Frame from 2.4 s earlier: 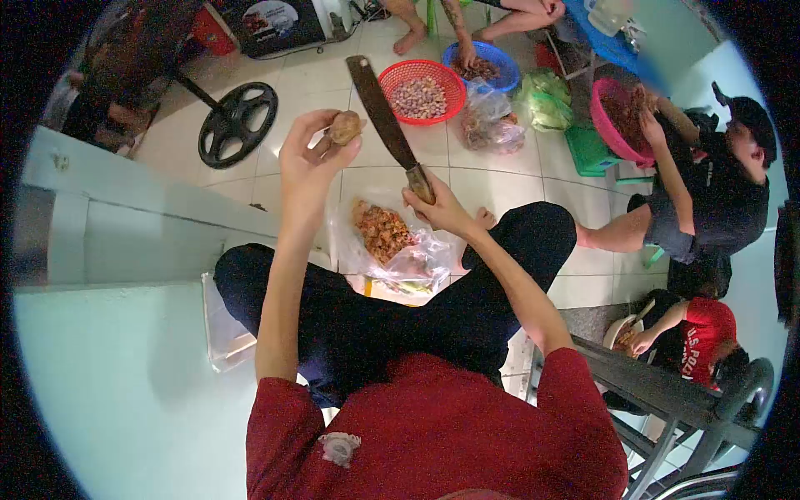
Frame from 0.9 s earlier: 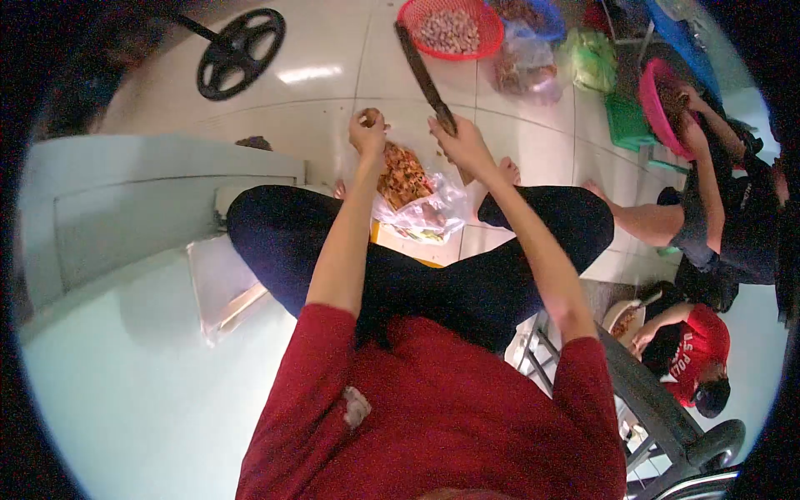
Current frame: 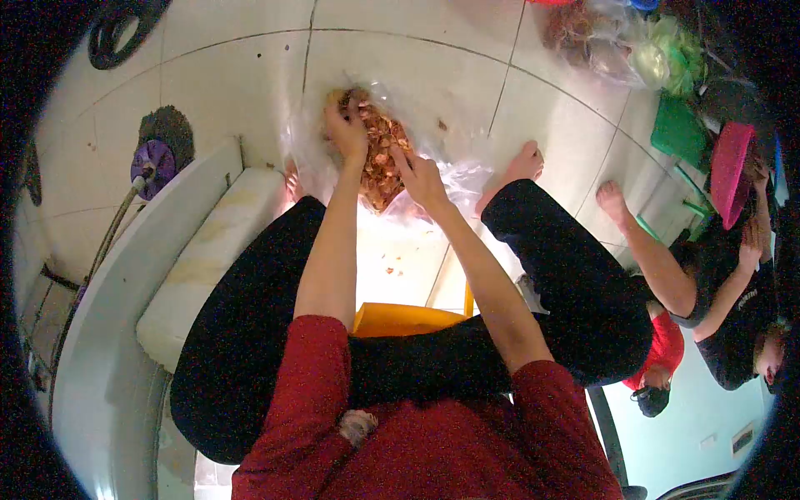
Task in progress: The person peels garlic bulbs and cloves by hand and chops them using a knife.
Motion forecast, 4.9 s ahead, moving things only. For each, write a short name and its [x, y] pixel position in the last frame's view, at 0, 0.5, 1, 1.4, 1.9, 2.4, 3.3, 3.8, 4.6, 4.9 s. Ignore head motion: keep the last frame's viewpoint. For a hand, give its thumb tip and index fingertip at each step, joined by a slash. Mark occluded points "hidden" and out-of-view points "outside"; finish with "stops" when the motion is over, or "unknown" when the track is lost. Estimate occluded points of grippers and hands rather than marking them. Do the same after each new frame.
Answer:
large knife with wooden handle: [382, 132] [373, 120] [368, 107] [363, 99] [356, 89] [358, 89] [356, 80] [353, 72] [367, 104] [373, 104]
right hand: [395, 152]/[402, 165] [400, 157]/[403, 146] [389, 147]/[400, 127] [384, 131]/[397, 147] [377, 120]/[386, 119] [373, 115]/[381, 118] [377, 101]/[389, 118] [363, 100]/[376, 107] [388, 137]/[396, 143] [392, 134]/[400, 136]

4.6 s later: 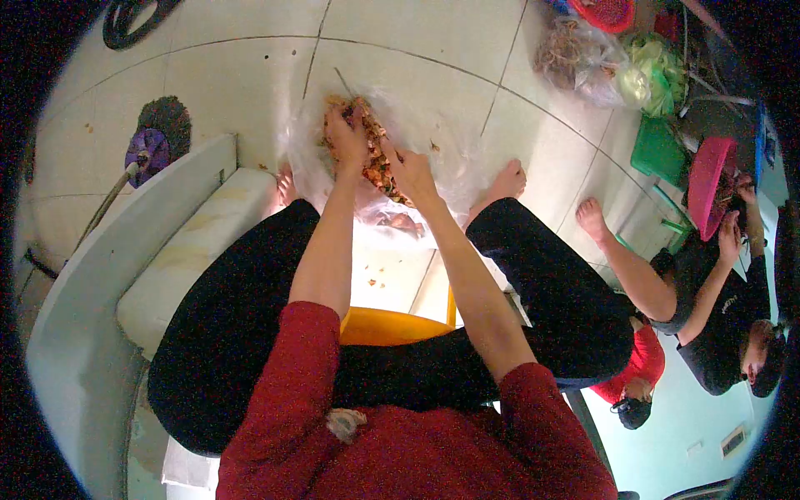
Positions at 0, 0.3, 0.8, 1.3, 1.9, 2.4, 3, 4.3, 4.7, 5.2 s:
large knife with wooden handle: [365, 116] [371, 117] [372, 104] [445, 152] [428, 223] [406, 186] [413, 188] stops
brown-skinned garlic bulb: [352, 115] [354, 112] [358, 112] [363, 143] [392, 192] [456, 307] [480, 382] [477, 449] [470, 458] outside
small pale garlic clove: hidden hidden hidden hidden hidden hidden hidden hidden [495, 440] [410, 279]
left hand: [358, 108]/[346, 107] [358, 107]/[345, 104] [361, 110]/[349, 102] [378, 146]/[363, 136] [395, 209]/[394, 191] [458, 311]/[443, 284] [471, 390]/[468, 372] [467, 458]/[510, 467] [458, 473]/[506, 460] outside
right hand: [383, 148]/[390, 156] [387, 147]/[394, 149] [387, 133]/[399, 149] [468, 177]/[486, 200] [451, 268]/[466, 241] [457, 212]/[445, 191] [460, 304]/[461, 270] [518, 441]/[502, 410] [523, 452]/[487, 426] [427, 290]/[422, 271]

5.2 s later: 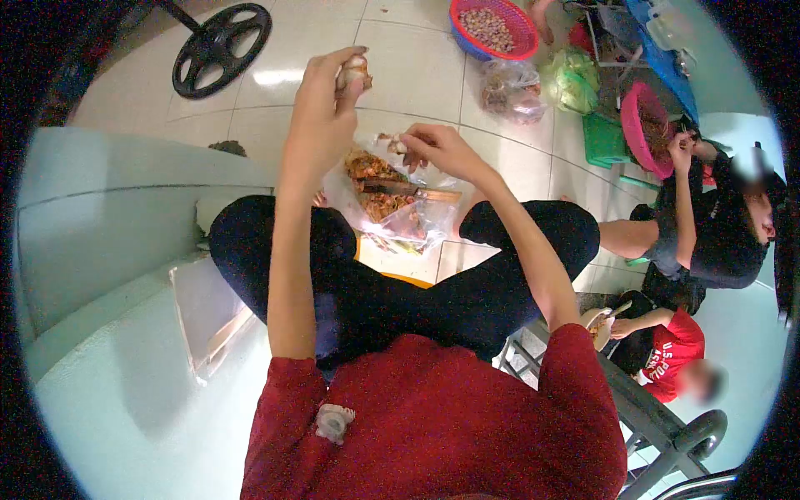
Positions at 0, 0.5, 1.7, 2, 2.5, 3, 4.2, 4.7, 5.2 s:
brown-skinned garlic bulb: [355, 75] [360, 69] [426, 101] [420, 100] [416, 98] [381, 78] [367, 68] [389, 76] [445, 98]
left hand: [362, 81]/[366, 55] [364, 82]/[361, 42] [435, 114]/[406, 80] [425, 108]/[407, 86] [415, 104]/[408, 83] [378, 77]/[372, 60] [376, 70]/[357, 53] [395, 88]/[360, 53] [446, 107]/[426, 65]
right hand: [406, 141]/[405, 149] [385, 143]/[387, 133] [437, 100]/[442, 93] [434, 98]/[438, 93] [444, 94]/[441, 91] [405, 129]/[399, 133] [429, 170]/[429, 166] [404, 145]/[399, 131] [464, 100]/[461, 95]

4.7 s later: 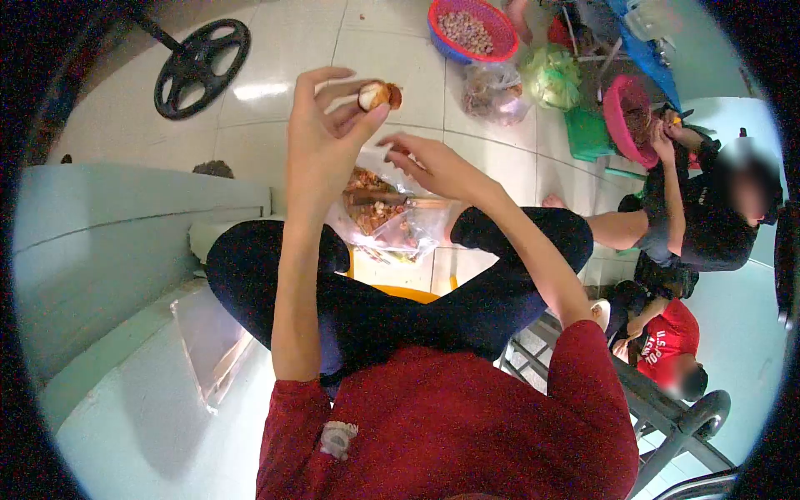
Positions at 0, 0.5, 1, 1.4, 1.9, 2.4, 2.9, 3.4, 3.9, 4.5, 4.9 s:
brown-skinned garlic bulb: [379, 96] [435, 114] [427, 153] [422, 273] [407, 280] [437, 284] [519, 255] [579, 241] [455, 191] [348, 232] [467, 289]
left hand: [385, 109]/[348, 74] [437, 125]/[415, 83] [409, 168]/[424, 142] [420, 286]/[418, 262] [409, 291]/[411, 268] [438, 302]/[431, 272] [518, 276]/[514, 203] [586, 274]/[605, 212] [485, 228]/[425, 154] [372, 264]/[288, 194] [491, 319]/[442, 228]
right hand: [394, 161]/[388, 147] [453, 115]/[450, 110] [446, 145]/[442, 141] [437, 265]/[431, 260] [429, 276]/[427, 266] [466, 277]/[465, 265] [562, 263]/[562, 229] [610, 212]/[620, 216] [532, 191]/[535, 189] [376, 190]/[376, 173] [544, 293]/[557, 242]

